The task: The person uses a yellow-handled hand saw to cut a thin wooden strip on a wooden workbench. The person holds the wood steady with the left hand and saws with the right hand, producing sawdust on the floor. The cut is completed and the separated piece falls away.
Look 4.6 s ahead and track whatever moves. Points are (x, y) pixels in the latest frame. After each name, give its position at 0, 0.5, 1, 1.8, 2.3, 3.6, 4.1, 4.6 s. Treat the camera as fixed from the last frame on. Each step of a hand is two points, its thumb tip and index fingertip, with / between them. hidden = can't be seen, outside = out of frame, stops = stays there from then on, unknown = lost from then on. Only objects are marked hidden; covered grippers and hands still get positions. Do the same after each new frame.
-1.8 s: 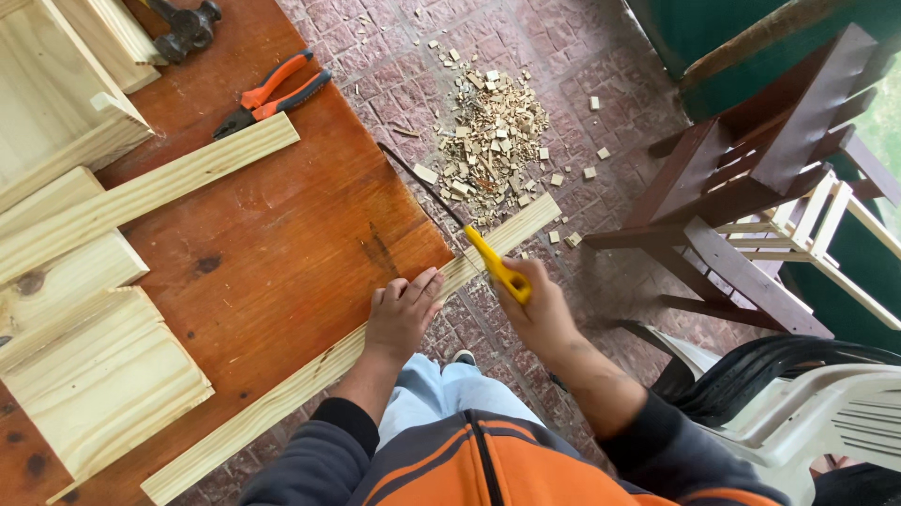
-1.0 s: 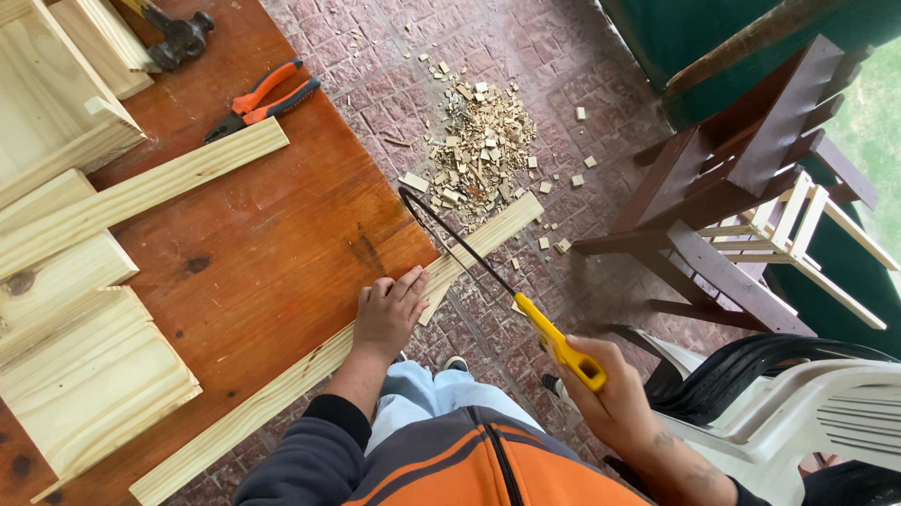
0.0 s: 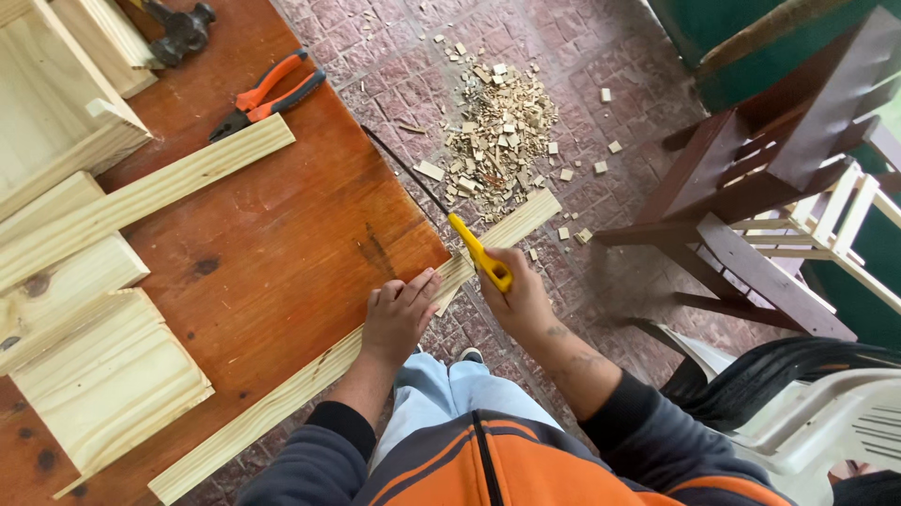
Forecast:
yellow-handled hand saw: (455, 219) (468, 238) (502, 274) (480, 248) (478, 251) (518, 309) (508, 292) (468, 246)
left hand: (436, 304)/(439, 274) (439, 303)/(439, 274) (438, 304)/(434, 281) (458, 291)/(447, 264) stops
right hand: (479, 276)/(487, 250) (488, 311)/(488, 307) (526, 340)/(528, 353) (504, 311)/(508, 325) (502, 312)/(507, 324) (539, 367)/(544, 383) (526, 355)/(534, 363) (494, 305)/(499, 314)

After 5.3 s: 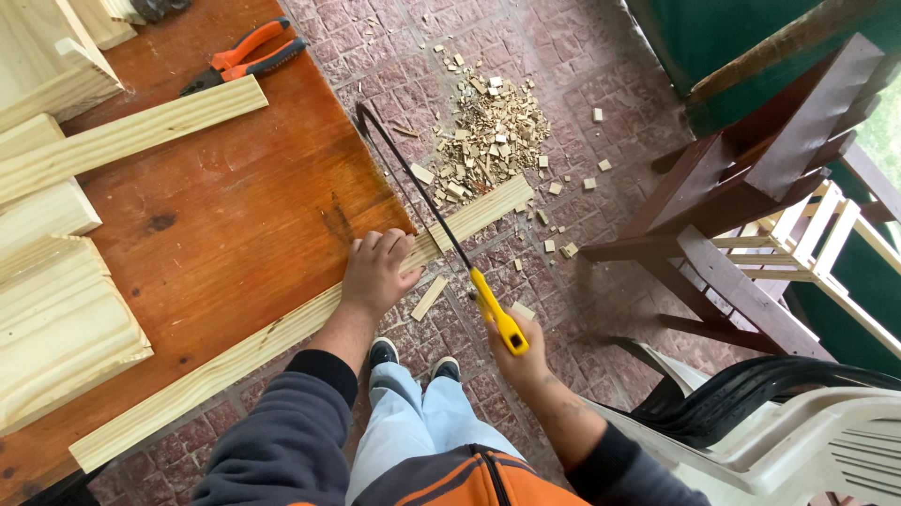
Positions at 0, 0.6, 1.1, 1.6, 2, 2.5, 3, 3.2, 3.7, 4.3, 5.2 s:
yellow-handled hand saw: (463, 259) (468, 271) (491, 305) (442, 222) (402, 175) (421, 191) (462, 238) (481, 282) (500, 312) (442, 220) (483, 285)
right hand: (483, 323)/(487, 335) (483, 335)/(488, 341) (512, 373)/(517, 376) (478, 304)/(481, 265) (416, 224)/(422, 202) (449, 266)/(458, 236) (481, 311)/(481, 320) (500, 348)/(504, 362) (517, 387)/(519, 389) (461, 299)/(464, 307) (503, 364)/(505, 371)

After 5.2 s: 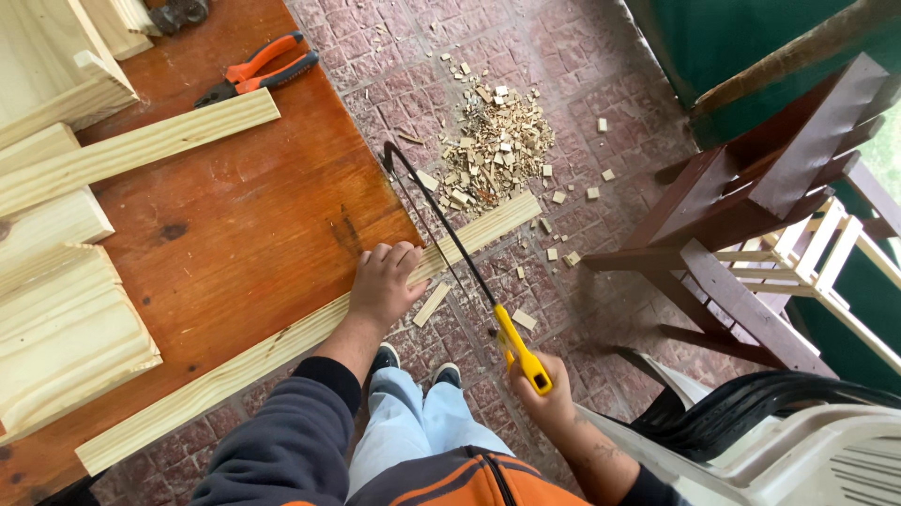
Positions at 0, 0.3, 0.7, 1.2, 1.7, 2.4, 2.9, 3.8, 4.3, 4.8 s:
yellow-handled hand saw: (490, 297) (461, 242) (489, 282) (454, 244) (501, 311) (500, 307) (461, 229) (491, 299) (461, 245) (466, 254)
right hand: (509, 376)/(511, 383) (478, 318)/(483, 332) (502, 363)/(505, 375) (467, 327)/(471, 332) (517, 383)/(516, 389) (513, 381)/(517, 389) (476, 316)/(480, 326) (506, 376)/(509, 384) (478, 325)/(481, 333) (482, 331)/(483, 334)

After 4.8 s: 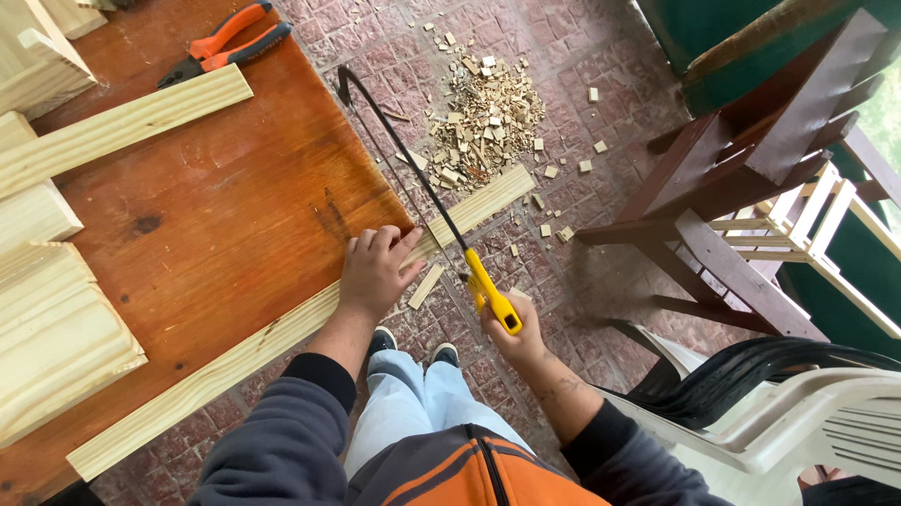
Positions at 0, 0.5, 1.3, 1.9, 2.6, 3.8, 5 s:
yellow-handled hand saw: (459, 239) (464, 255) (466, 216) (439, 203) (413, 158) (485, 305) (448, 214)
right hand: (477, 318)/(479, 321) (484, 332)/(487, 336) (490, 299)/(492, 275) (470, 271)/(478, 240) (441, 213)/(449, 190) (509, 373)/(506, 368) (477, 293)/(475, 294)

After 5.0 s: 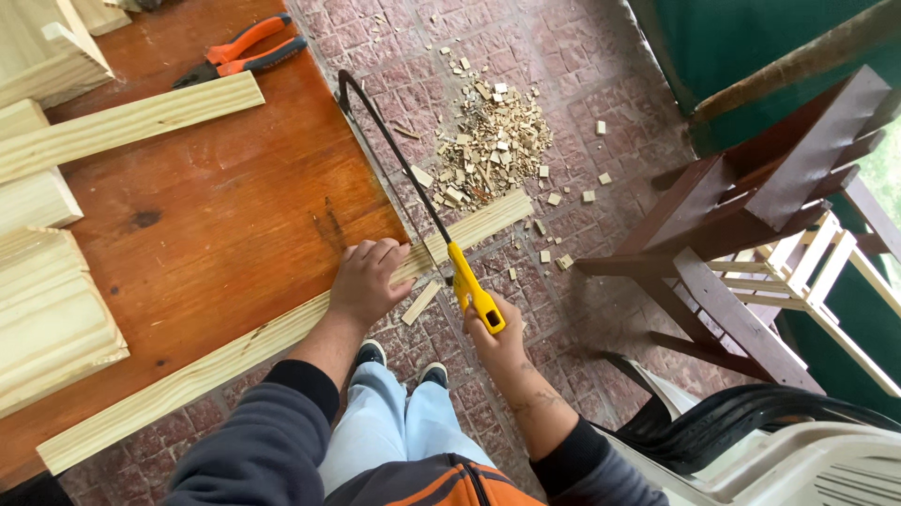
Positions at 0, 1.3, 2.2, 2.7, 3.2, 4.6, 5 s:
yellow-handled hand saw: (443, 233) (466, 303) (459, 277) (463, 274) (464, 268) (417, 213) (407, 193)
left hand: (410, 281)/(406, 249) (410, 283)/(406, 252) (414, 282)/(407, 249) (404, 295)/(382, 263) (384, 294)/(376, 274) (412, 278)/(400, 243) (411, 280)/(403, 245)
right hand: (466, 314)/(463, 316) (487, 377)/(484, 379) (476, 376)/(480, 375) (482, 372)/(485, 369) (486, 372)/(487, 369) (457, 281)/(458, 240) (433, 252)/(433, 218)

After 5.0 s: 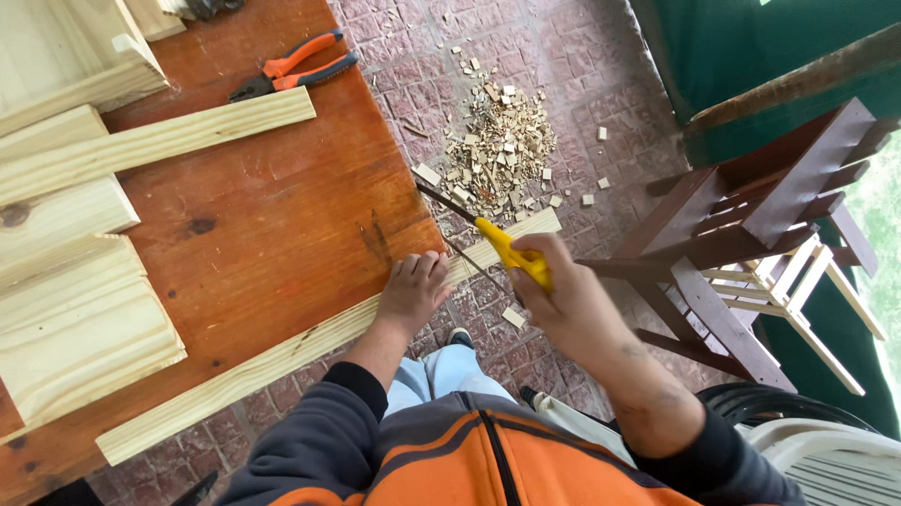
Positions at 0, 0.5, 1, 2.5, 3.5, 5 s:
yellow-handled hand saw: (487, 228) (444, 197) (459, 210) (478, 258) (517, 362) (476, 234)
right hand: (510, 282)/(508, 250) (456, 246)/(459, 222) (479, 275)/(492, 247) (488, 323)/(492, 332) (534, 421)/(542, 432) (493, 301)/(493, 321)

